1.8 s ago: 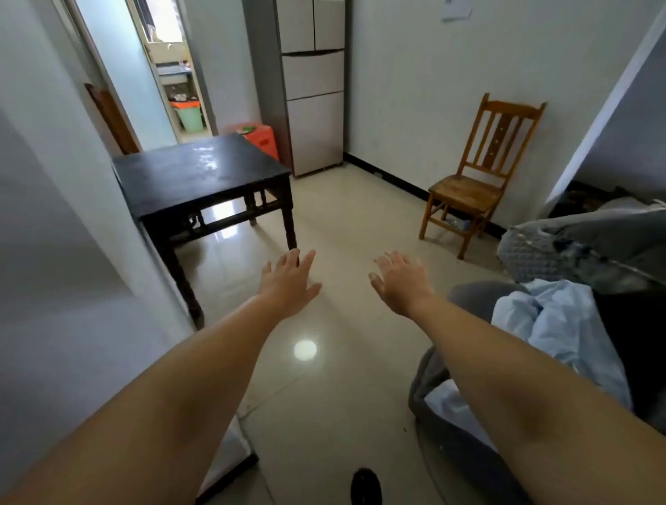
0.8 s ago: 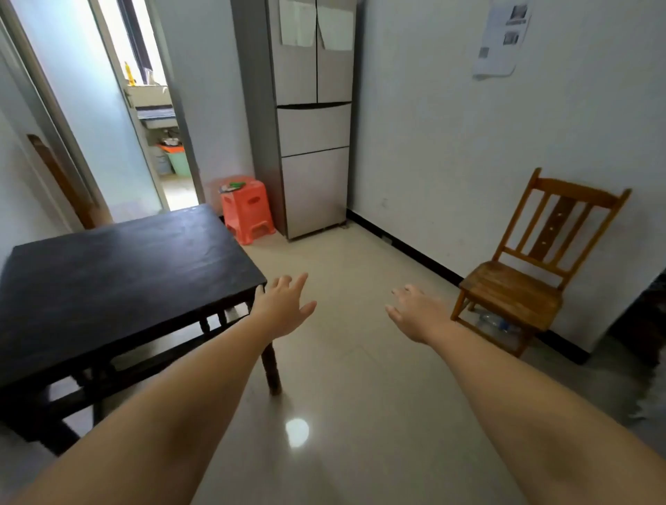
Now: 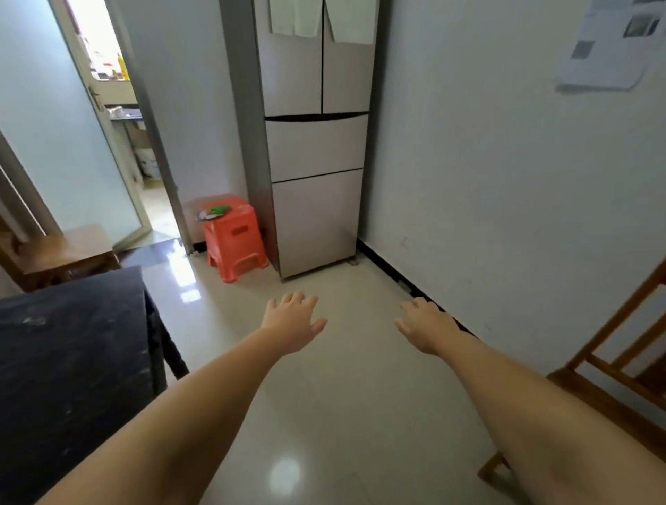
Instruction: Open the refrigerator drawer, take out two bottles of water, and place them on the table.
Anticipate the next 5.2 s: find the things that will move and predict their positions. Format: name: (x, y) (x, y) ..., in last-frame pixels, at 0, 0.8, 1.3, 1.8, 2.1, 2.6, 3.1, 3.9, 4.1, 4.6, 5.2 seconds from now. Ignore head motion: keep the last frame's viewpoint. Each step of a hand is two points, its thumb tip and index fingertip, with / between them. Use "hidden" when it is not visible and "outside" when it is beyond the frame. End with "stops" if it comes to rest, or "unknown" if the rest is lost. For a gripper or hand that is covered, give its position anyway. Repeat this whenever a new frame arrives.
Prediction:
refrigerator middle compartment door: (317, 147) (317, 147) (317, 147) (317, 147) (317, 147) (327, 153) (357, 176) (396, 167) (398, 168) (398, 169) (389, 159)
left hand: (325, 316)/(315, 294) (295, 190)/(287, 194) (283, 162)/(279, 169) (274, 138)/(261, 136) (274, 136)/(264, 136) (293, 131)/(292, 137) (351, 131)/(360, 122) (405, 136)/(417, 123) (407, 137)/(420, 122) (410, 134)/(421, 122) (332, 143)/(331, 145)
right hand: (399, 316)/(404, 306) (327, 194)/(333, 194) (313, 158)/(316, 163) (288, 126)/(287, 120) (289, 133)/(285, 121) (313, 126)/(310, 124) (347, 133)/(357, 130) (426, 141)/(434, 127) (430, 142)/(438, 127) (429, 138)/(437, 127) (356, 144)/(353, 147)

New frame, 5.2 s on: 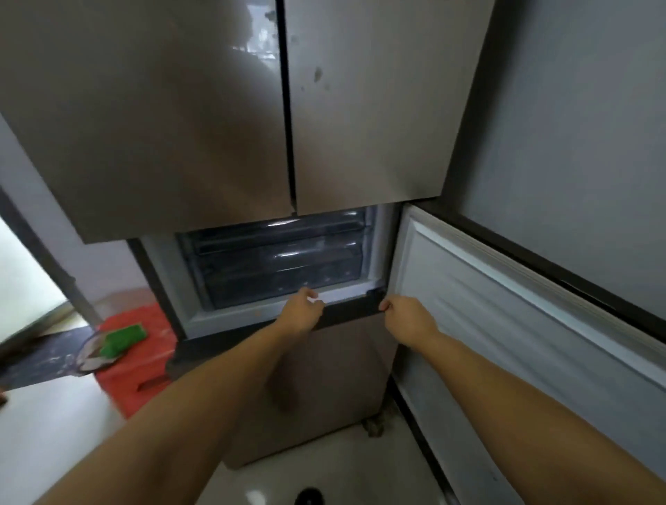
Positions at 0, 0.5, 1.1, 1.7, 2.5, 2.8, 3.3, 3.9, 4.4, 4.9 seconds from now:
clear plastic refrigerator drawer: (283, 271) (285, 277) (293, 281) (312, 325) (293, 323) stops
water bottle with red and white label: hidden hidden (256, 291) (256, 291) (256, 291) (289, 338) (291, 329) (348, 289) (489, 395) outside
water bottle with red and white label: hidden hidden (319, 279) (319, 279) (319, 279) (349, 319) (355, 315) (416, 285) (632, 484) outside
left hand: (321, 300)/(320, 300) (238, 257)/(243, 251) (243, 288)/(246, 278) (255, 375)/(261, 362) (285, 304)/(278, 297) (287, 342)/(277, 307) (289, 324)/(281, 298) (353, 302)/(338, 266) (538, 452)/(527, 389) outside
right hand: (391, 312)/(383, 310) (319, 249)/(316, 250) (331, 274)/(323, 265) (371, 355)/(356, 342) (334, 272)/(353, 269) (322, 293)/(360, 302) (324, 289)/(376, 296) (387, 279)/(452, 247) outside unknown

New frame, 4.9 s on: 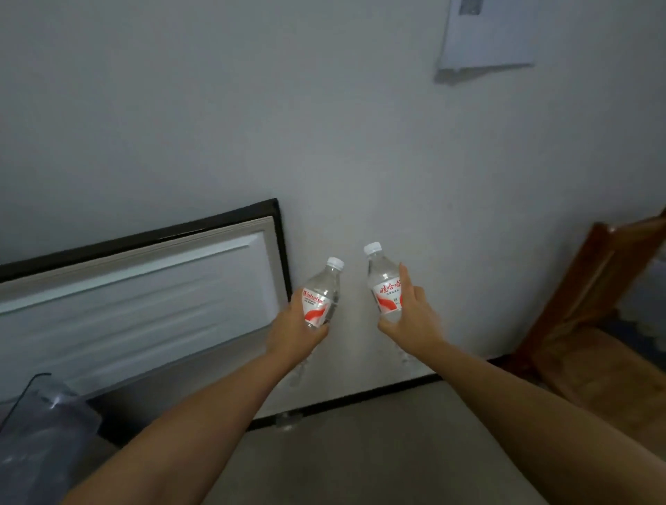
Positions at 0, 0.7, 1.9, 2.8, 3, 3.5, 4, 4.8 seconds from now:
water bottle with red and white label: (312, 318) (540, 320) outside hidden hidden hidden hidden hidden
water bottle with red and white label: (391, 304) outside outside hidden hidden hidden hidden hidden
left hand: (332, 322)/(311, 289) (570, 332)/(554, 293) outside unknown
right hand: (376, 318)/(404, 264) (655, 370)/outside outside unknown

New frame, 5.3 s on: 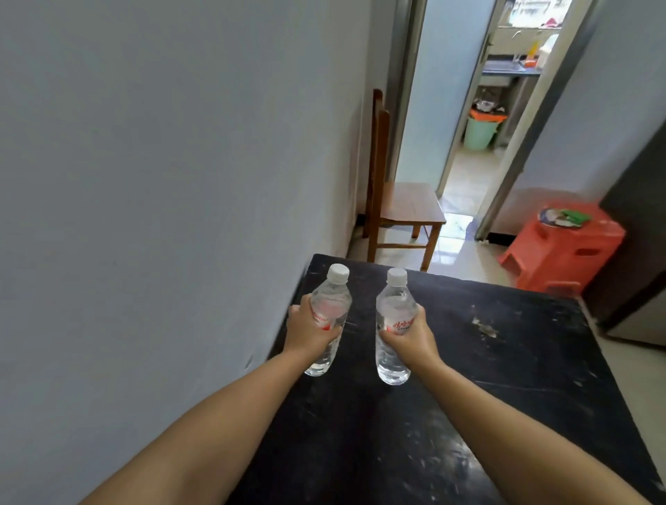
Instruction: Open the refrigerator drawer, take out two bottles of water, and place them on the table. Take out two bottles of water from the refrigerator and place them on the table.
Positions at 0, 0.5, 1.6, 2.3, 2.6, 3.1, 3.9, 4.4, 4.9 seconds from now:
water bottle with red and white label: (326, 321) (325, 268) (329, 269) (329, 269) hidden hidden hidden hidden hidden
water bottle with red and white label: (394, 326) (382, 262) (381, 300) hidden hidden hidden hidden hidden hidden
left hand: (344, 327)/(320, 300) (341, 272)/(320, 254) (262, 417)/(251, 377) outside unknown
right hand: (380, 330)/(402, 303) (368, 275)/(390, 253) (338, 381)/(341, 360) outside unknown

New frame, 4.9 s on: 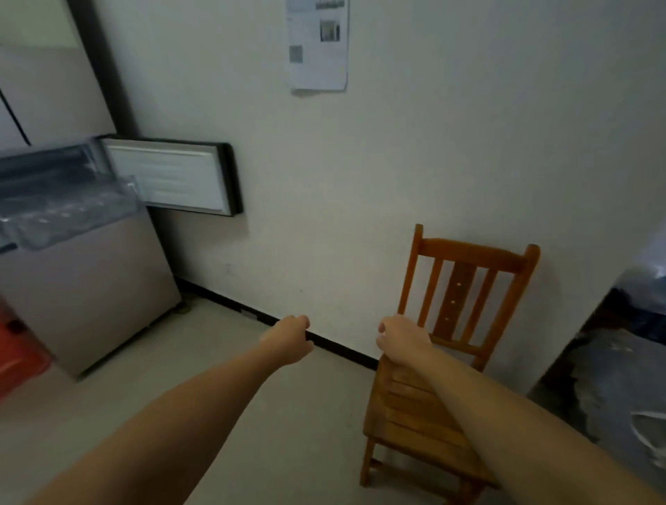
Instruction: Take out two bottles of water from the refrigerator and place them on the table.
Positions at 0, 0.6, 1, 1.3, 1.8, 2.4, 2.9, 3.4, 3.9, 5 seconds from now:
left hand: (311, 341)/(304, 325) (210, 267)/(203, 266) (180, 238)/(173, 239) (131, 222)/(123, 224) (105, 189)/(101, 191) (85, 177)/(83, 182) (98, 194)/(81, 181) (100, 197)/(85, 186) (100, 196)/(89, 183) (90, 180)/(82, 188)
right hand: (384, 333)/(382, 333) (263, 246)/(263, 247) (217, 223)/(219, 227) (164, 209)/(166, 213) (129, 184)/(133, 190) (98, 175)/(98, 177) (97, 188)/(91, 181) (98, 189)/(92, 180) (106, 194)/(99, 180) (92, 180)/(106, 182)

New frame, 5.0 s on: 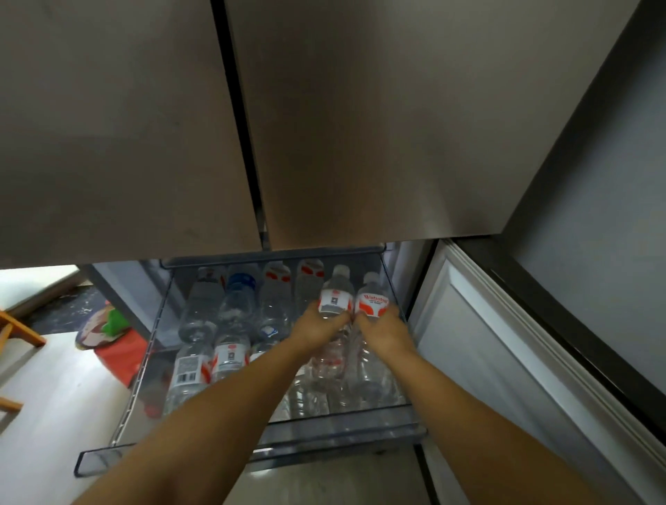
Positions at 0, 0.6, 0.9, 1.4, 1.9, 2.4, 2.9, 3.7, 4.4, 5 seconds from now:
water bottle with red and white label: (332, 321) (347, 345) (398, 449) outside hidden hidden hidden hidden hidden hidden
water bottle with red and white label: (373, 328) (412, 376) (488, 504) hidden hidden hidden hidden hidden hidden hidden
left hand: (353, 312)/(334, 307) (379, 338)/(372, 323) (443, 500)/(437, 407) unknown
right hand: (359, 311)/(384, 307) (371, 339)/(407, 336) (448, 476)/(530, 483) unknown

